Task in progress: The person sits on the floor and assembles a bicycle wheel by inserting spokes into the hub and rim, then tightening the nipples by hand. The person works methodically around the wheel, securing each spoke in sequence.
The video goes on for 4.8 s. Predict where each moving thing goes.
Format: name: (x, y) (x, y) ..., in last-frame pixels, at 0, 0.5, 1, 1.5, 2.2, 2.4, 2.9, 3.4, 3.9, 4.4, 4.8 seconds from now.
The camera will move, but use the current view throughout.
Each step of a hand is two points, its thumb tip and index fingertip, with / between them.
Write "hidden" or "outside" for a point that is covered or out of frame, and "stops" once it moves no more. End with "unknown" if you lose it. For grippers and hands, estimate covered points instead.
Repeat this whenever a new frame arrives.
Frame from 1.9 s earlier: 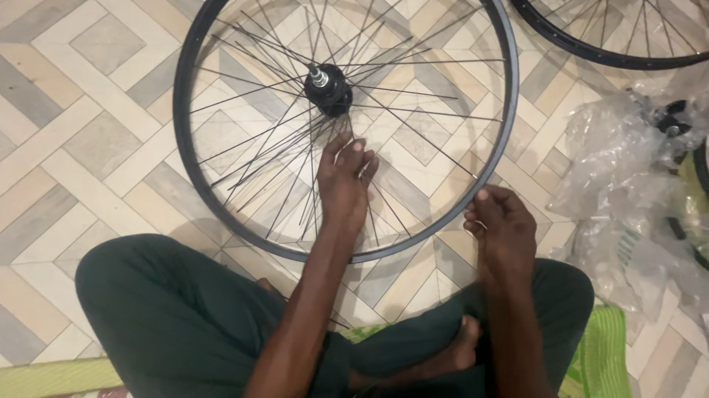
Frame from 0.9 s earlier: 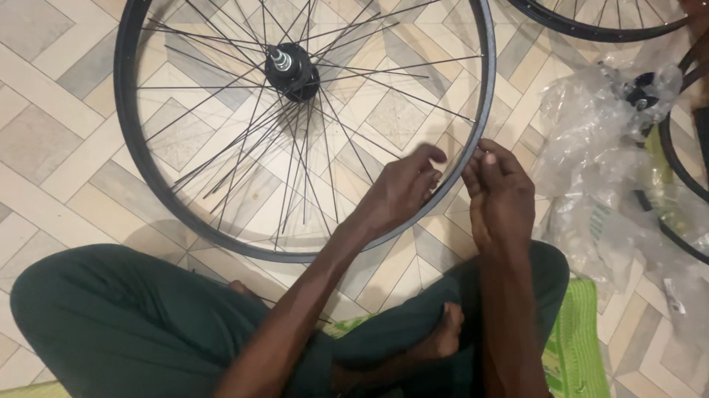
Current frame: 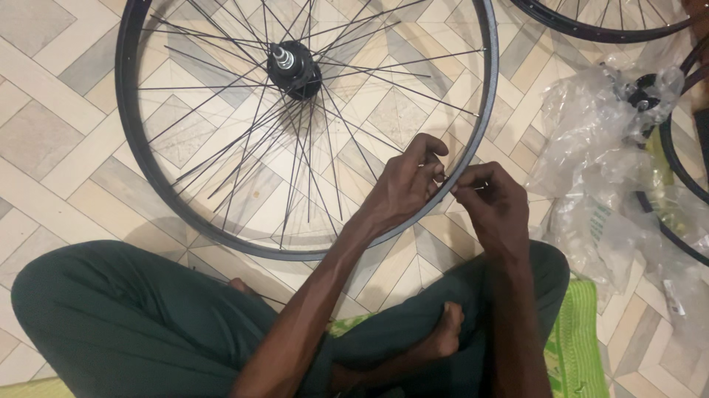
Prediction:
left hand: (431, 165)/(441, 153) (432, 161)/(441, 150) (448, 157)/(461, 126) (447, 160)/(455, 122) (444, 166)/(460, 121) (447, 160)/(451, 132) (415, 181)/(412, 187) (434, 166)/(424, 170) (435, 164)/(426, 170) (432, 158)/(421, 162) (428, 159)/(418, 165)
right hand: (456, 190)/(463, 183) (456, 183)/(460, 174) (455, 180)/(459, 167) (452, 182)/(457, 171) (450, 182)/(454, 172) (450, 180)/(454, 171) (486, 180)/(484, 169) (474, 198)/(471, 190) (468, 199)/(465, 192) (447, 200)/(453, 197) (446, 202)/(452, 199)

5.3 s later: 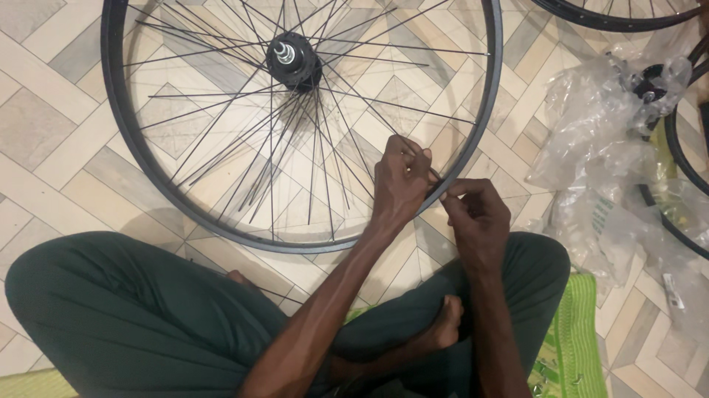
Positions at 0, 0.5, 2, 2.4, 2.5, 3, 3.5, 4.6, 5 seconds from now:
black spoked bicycle wheel: (299, 62) (300, 62) (304, 57) (304, 56) (303, 56) (303, 57) (305, 57) outside outside
left hand: (428, 149)/(416, 154) (427, 151)/(417, 154) (436, 159)/(453, 131) (437, 159)/(450, 123) (444, 157)/(461, 118) (437, 160)/(453, 122) (444, 153)/(456, 126) unknown
right hand: (447, 196)/(454, 192) (445, 193)/(456, 188) (441, 186)/(448, 175) stops

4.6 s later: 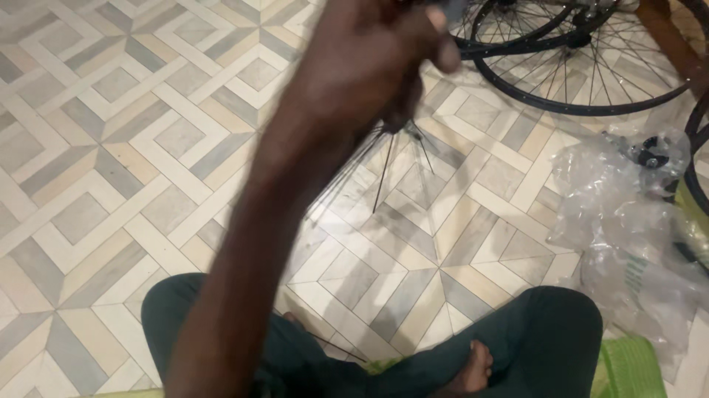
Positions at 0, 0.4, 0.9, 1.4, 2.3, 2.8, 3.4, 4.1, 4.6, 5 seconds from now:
black spoked bicycle wheel: (390, 111) (363, 86) (360, 84) (371, 82) (391, 97) (417, 86) (397, 174) (378, 185) stops
left hand: (436, 19)/(453, 19) outside outside (353, 139)/(330, 55) (366, 155)/(369, 149) (357, 88)/(350, 85) (379, 110)/(369, 103) (375, 128)/(368, 122) (376, 125)/(371, 122) (361, 119)/(372, 89)

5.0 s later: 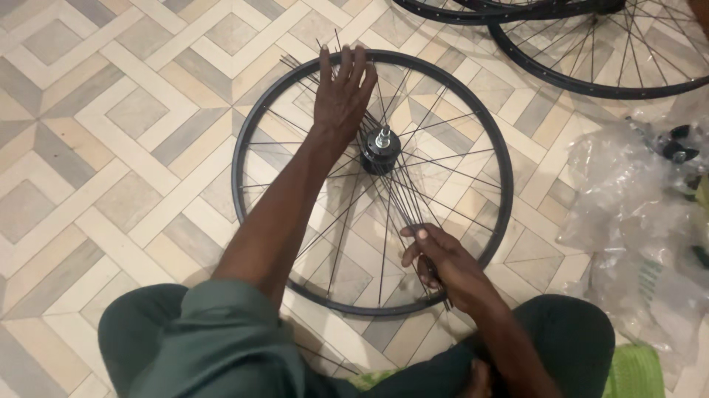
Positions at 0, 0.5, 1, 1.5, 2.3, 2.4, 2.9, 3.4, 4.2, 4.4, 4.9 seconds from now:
black spoked bicycle wheel: (374, 175) (373, 171) (363, 144) (363, 145) (363, 145) (364, 145) (363, 145) (362, 143) (361, 148) stops
left hand: (355, 97)/(369, 60) (384, 164)/(379, 166) (369, 150)/(362, 143) (373, 154)/(361, 152) (392, 164)/(387, 170) (393, 161)/(387, 177) (425, 182)/(406, 167) (439, 179)/(387, 147) (437, 175)/(426, 174) (440, 177)/(426, 174) (438, 181)/(425, 177)
right hand: (421, 231)/(404, 235) (408, 212)/(398, 211) (391, 192)/(394, 192) (397, 194)/(397, 198) (401, 200)/(396, 199) (407, 198)/(403, 198) (497, 220)/(494, 214) (560, 382)/(552, 377) (588, 393)/(585, 388) outside/(599, 396) outside

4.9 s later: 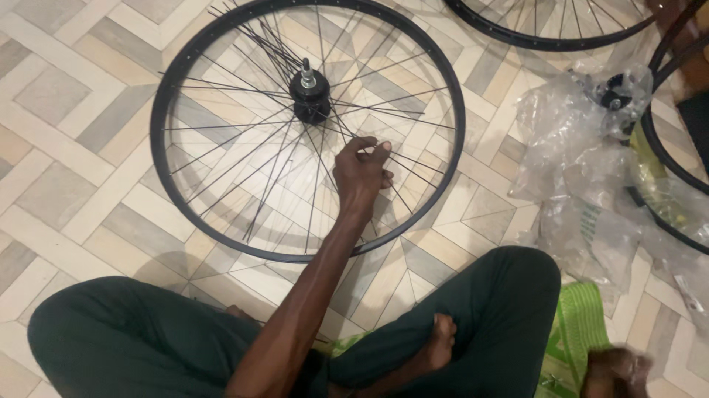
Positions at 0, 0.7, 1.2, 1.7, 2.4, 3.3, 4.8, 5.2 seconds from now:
black spoked bicycle wheel: (308, 119) (303, 108) (303, 107) (302, 106) (299, 107) (299, 106) (309, 107) (309, 106)
left hand: (389, 145)/(378, 143) (389, 146)/(379, 143) (391, 146)/(380, 143) (388, 146)/(380, 142) (387, 147)/(379, 143) (385, 148)/(379, 143) (435, 195)/(439, 163) (437, 190)/(445, 155)
right hand: (626, 333)/(630, 329) (454, 194)/(452, 190) (443, 201)/(449, 196) (439, 204)/(445, 200) (439, 207)/(447, 202) (440, 206)/(447, 200) (437, 205)/(444, 196) (439, 202)/(446, 193)

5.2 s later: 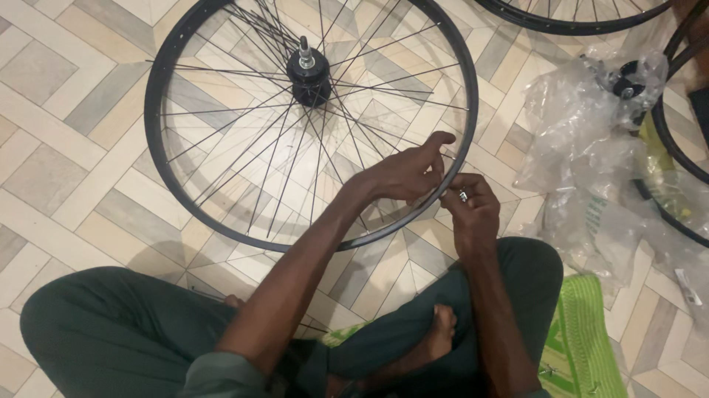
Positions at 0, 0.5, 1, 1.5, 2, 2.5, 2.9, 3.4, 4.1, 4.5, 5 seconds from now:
left hand: (441, 180)/(451, 143) (442, 178)/(448, 143) (442, 181)/(449, 147) (440, 187)/(449, 144) (442, 177)/(448, 150) (422, 208)/(422, 186) (440, 170)/(442, 168) (427, 176)/(439, 163) (430, 176)/(435, 162) (433, 170)/(431, 161) (436, 182)/(441, 159)
right hand: (443, 192)/(451, 183) (443, 192)/(452, 182) (442, 194)/(451, 184) (441, 194)/(449, 186) (440, 194)/(449, 186) (459, 190)/(460, 173) (463, 188)/(466, 184) (450, 189)/(454, 178) (440, 190)/(450, 184) (440, 189)/(445, 182) (436, 191)/(441, 183)

